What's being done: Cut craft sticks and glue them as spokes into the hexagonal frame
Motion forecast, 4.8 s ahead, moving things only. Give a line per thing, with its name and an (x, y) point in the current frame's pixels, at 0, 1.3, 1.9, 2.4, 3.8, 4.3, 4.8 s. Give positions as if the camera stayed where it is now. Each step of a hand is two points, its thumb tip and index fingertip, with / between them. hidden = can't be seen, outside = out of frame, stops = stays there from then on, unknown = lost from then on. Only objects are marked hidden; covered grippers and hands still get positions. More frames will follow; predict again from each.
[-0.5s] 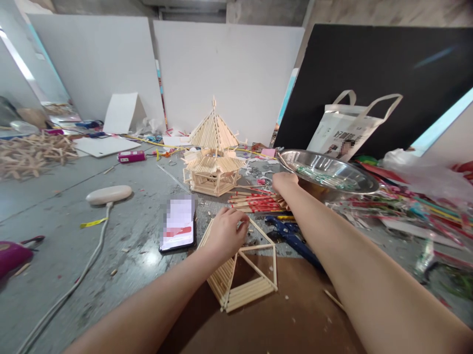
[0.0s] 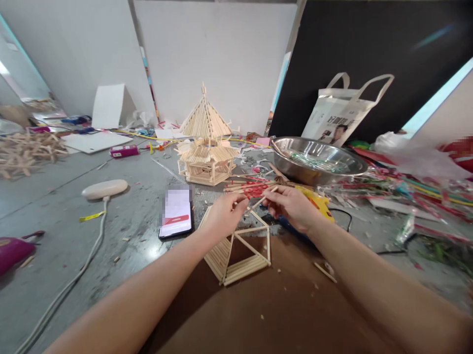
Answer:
thin wooden craft stick: (264, 198) (253, 220) (252, 217) (253, 218) (248, 253) stops
left hand: (247, 202)/(247, 206) (253, 224)/(251, 226) (265, 227)/(264, 230) (260, 223)/(259, 234) (255, 256)/(251, 252) stops
right hand: (264, 191)/(265, 196) (278, 229)/(281, 236) (265, 220)/(268, 229) (266, 221)/(265, 239) (263, 244)/(262, 242) (262, 248)/(262, 249) (263, 251)/(261, 253)

